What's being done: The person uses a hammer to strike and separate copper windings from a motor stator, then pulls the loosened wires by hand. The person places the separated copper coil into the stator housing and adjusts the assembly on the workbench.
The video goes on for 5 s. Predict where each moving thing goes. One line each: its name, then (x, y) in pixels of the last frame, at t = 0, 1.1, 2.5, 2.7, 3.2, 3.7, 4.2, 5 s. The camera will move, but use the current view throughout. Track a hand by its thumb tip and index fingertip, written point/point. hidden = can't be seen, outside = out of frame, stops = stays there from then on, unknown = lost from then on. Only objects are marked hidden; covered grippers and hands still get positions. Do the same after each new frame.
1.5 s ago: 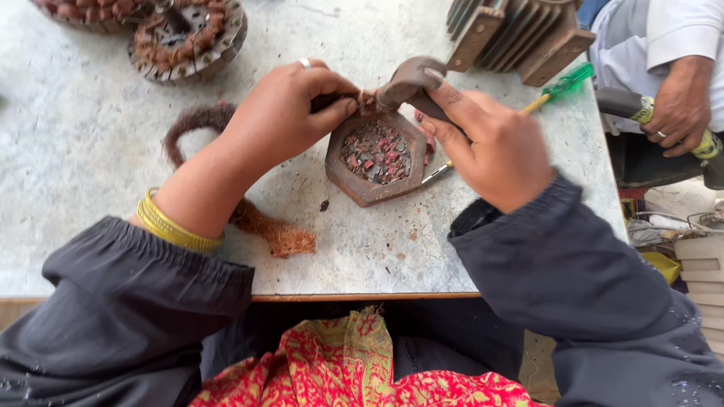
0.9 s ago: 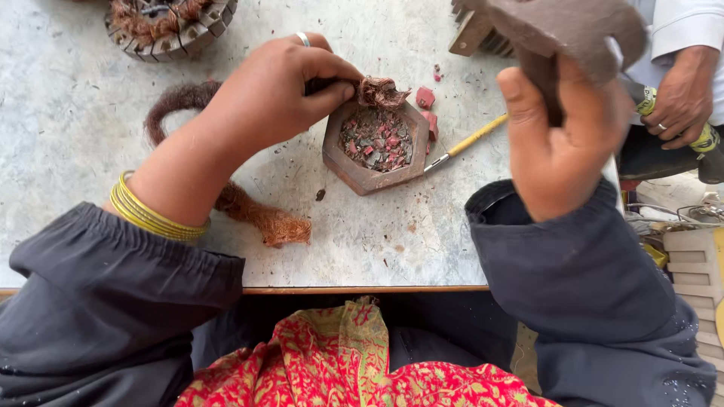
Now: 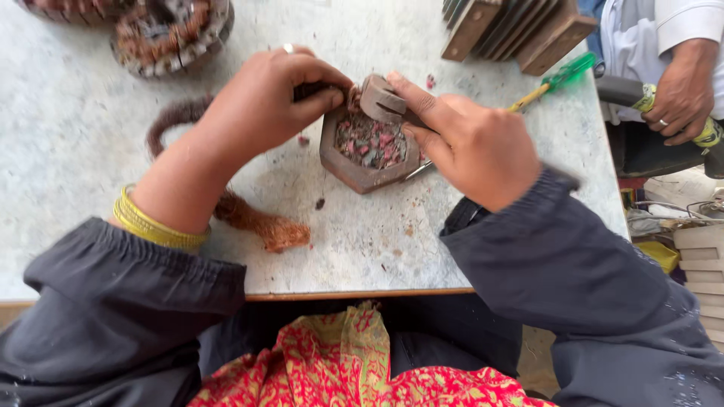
claw hammer with dark metal handle: (409, 113) (407, 107) (510, 121) stops
long bundle of darkened copper wire: (170, 116) (167, 116) (184, 123) (194, 123) (195, 124) (194, 123) (196, 125) (188, 124)
left hand: (341, 95)/(349, 73) (329, 84)/(338, 64) (363, 97)/(362, 83) (361, 89)/(355, 73) (361, 105)/(361, 88) (361, 107)/(363, 88) (370, 118)/(382, 87) (364, 123)/(366, 95)
right hand: (413, 131)/(408, 79) (406, 117)/(400, 62) (394, 95)/(391, 85) (403, 85)/(425, 67) (393, 93)/(404, 86) (397, 91)/(398, 83) (400, 95)/(404, 87) (391, 117)/(389, 102)

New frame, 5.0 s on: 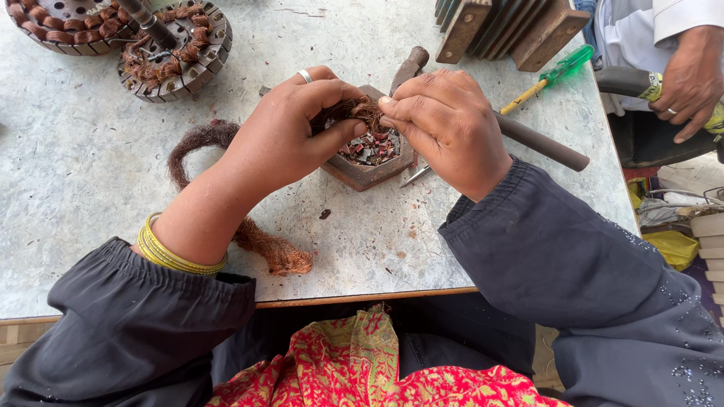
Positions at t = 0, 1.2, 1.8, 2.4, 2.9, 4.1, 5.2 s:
claw hammer with dark metal handle: (502, 125) (502, 125) (458, 101) (456, 48) (463, 44) (447, 52) (480, 103)
long bundle of darkened copper wire: (192, 140) (192, 140) (182, 141) (179, 134) (176, 135) (176, 133) (165, 133)
left hand: (362, 130)/(362, 103) (371, 126)/(363, 107) (351, 92)/(342, 71) (343, 92)/(336, 71) (345, 99)/(337, 84) (338, 91)/(336, 76) (319, 78)/(312, 63)
right hand: (388, 123)/(385, 109) (388, 115)/(389, 109) (438, 109)/(439, 77) (459, 71)/(461, 34) (456, 83)/(457, 59) (436, 96)/(430, 49) (454, 161)/(474, 151)

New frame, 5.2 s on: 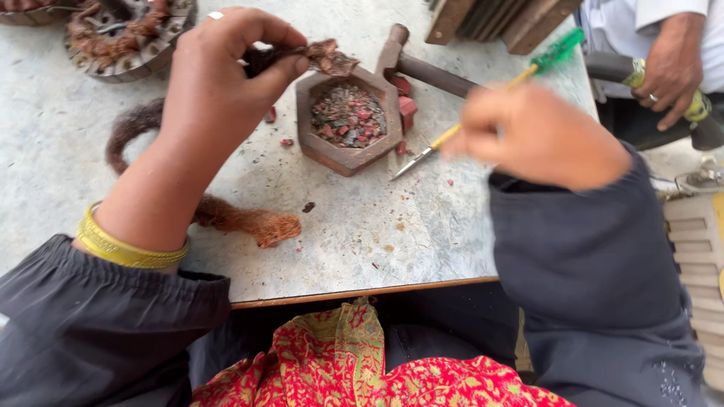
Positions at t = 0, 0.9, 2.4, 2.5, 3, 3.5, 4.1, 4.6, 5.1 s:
long bundle of darkened copper wire: (131, 122) (166, 124) (184, 118) (187, 110) (195, 123) (194, 127) (195, 187) (164, 133) (312, 85)
left hand: (300, 62)/(291, 46) (342, 109)/(335, 93) (353, 108)/(338, 95) (351, 110)/(336, 97) (355, 115)/(329, 98) (347, 106)/(336, 84) (329, 101)/(326, 87) (342, 110)/(337, 92) (345, 113)/(338, 38)
right hand: (442, 149)/(462, 138) (387, 130)/(385, 124) (377, 120)/(400, 50) (359, 131)/(374, 57) (352, 114)/(366, 36) (358, 108)/(360, 61) (348, 121)/(364, 93) (367, 121)/(379, 90) (423, 71)/(411, 58)

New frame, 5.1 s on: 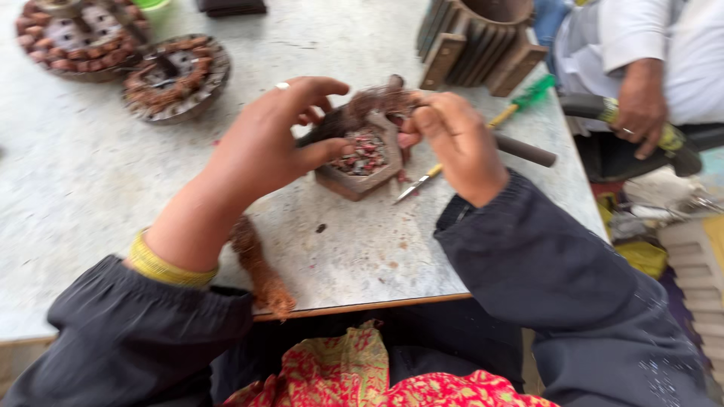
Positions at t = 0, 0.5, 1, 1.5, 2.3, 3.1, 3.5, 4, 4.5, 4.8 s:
long bundle of darkened copper wire: (322, 127) (319, 99) (312, 94) (314, 79) (353, 127) (370, 75) (404, 48) (403, 17) (476, 68) outside
left hand: (351, 150)/(346, 88) (334, 119)/(338, 80) (329, 121)/(328, 74) (318, 103)/(304, 61) (367, 154)/(366, 106) (338, 136)/(336, 69) (319, 126)/(309, 113) (308, 88)/(314, 92) (329, 171)/(343, 156) (185, 28)/outside
right hand: (419, 115)/(409, 104) (435, 109)/(423, 123) (467, 84)/(446, 98) (505, 56)/(477, 72) (375, 158)/(379, 90) (469, 82)/(470, 75) (539, 46)/(517, 55) (548, 49)/(523, 70) (638, 33)/(602, 45) (561, 27)/(546, 51)

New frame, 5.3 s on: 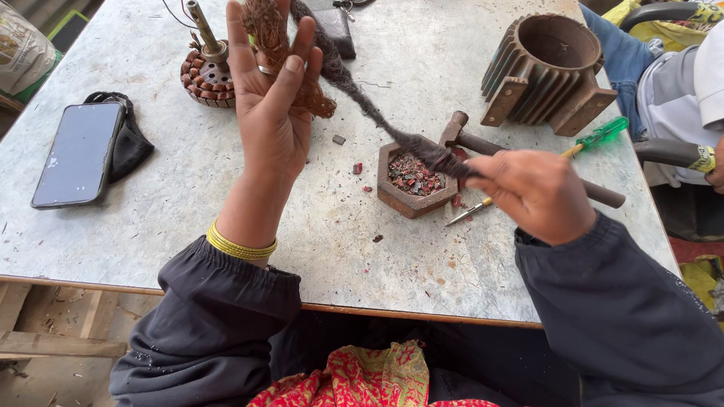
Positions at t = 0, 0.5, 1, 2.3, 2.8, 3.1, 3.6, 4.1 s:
long bundle of darkened copper wire: (353, 93) (336, 100) (367, 98) (362, 153) (356, 163) (368, 177) (441, 161) (446, 172)
left hand: (294, 63)/(234, 0) (263, 55)/(281, 50) (326, 83)/(326, 47) (347, 94)/(304, 36) (358, 110)/(346, 50) (378, 126)/(377, 71) (411, 164)/(433, 113) (436, 192)/(453, 164)
right hand: (473, 186)/(473, 165) (442, 226)/(438, 200) (436, 242)/(429, 216) (431, 305)/(418, 276) (444, 301)/(432, 269) (480, 241)/(467, 211) (544, 119)/(528, 118) (528, 116)/(514, 112)

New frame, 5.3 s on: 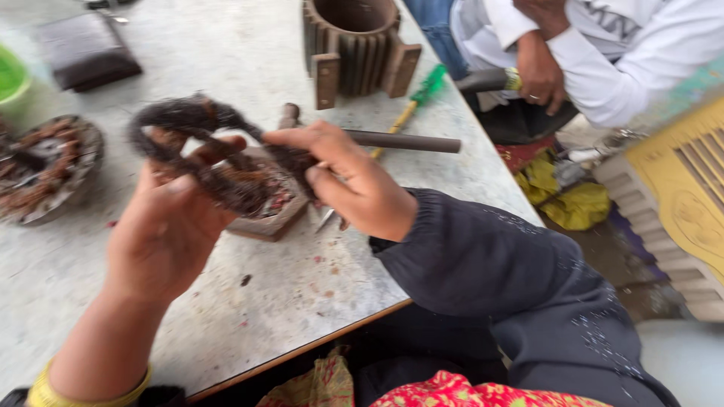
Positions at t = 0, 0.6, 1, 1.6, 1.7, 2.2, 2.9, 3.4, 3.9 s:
long bundle of darkened copper wire: (192, 141) (189, 140) (219, 154) (231, 157) (226, 157) (258, 175) (253, 157) (285, 185) (228, 143)
left hand: (184, 180)/(200, 119) (183, 163)/(198, 144) (222, 185)/(243, 160) (220, 175)/(220, 140) (212, 173)/(203, 133) (262, 194)/(246, 146) (250, 172)/(228, 162) (294, 217)/(274, 165) (228, 156)/(215, 161)
right hand: (317, 172)/(274, 141) (318, 176)/(273, 155) (354, 115)/(316, 88) (329, 175)/(283, 157) (322, 185)/(278, 167) (277, 240)/(261, 179) (302, 181)/(292, 144) (311, 181)/(304, 143) (326, 157)/(302, 110)

